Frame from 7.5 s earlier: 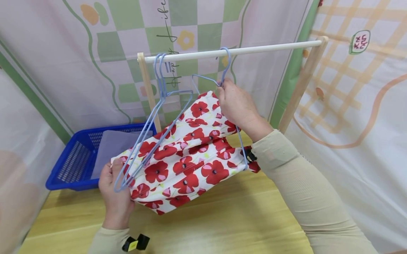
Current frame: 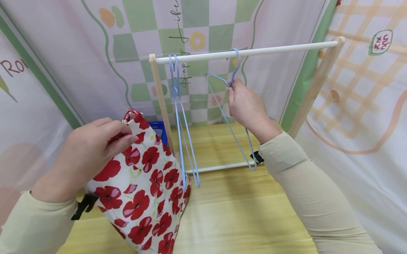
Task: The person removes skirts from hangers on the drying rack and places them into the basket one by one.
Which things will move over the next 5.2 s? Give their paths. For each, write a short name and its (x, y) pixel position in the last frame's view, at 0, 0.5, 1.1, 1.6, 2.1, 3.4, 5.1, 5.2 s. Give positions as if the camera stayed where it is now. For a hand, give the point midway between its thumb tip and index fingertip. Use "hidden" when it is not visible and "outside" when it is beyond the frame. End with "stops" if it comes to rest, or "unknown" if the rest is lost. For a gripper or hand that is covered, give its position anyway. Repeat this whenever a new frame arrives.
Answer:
white skirt with red flowers: (141, 182) (137, 181) (126, 182) (120, 179) (115, 169) (86, 172) (86, 124) (88, 123)
left hand: (141, 140) (135, 133) (133, 131) (120, 133) (108, 130) (81, 113) (54, 58) (56, 57)

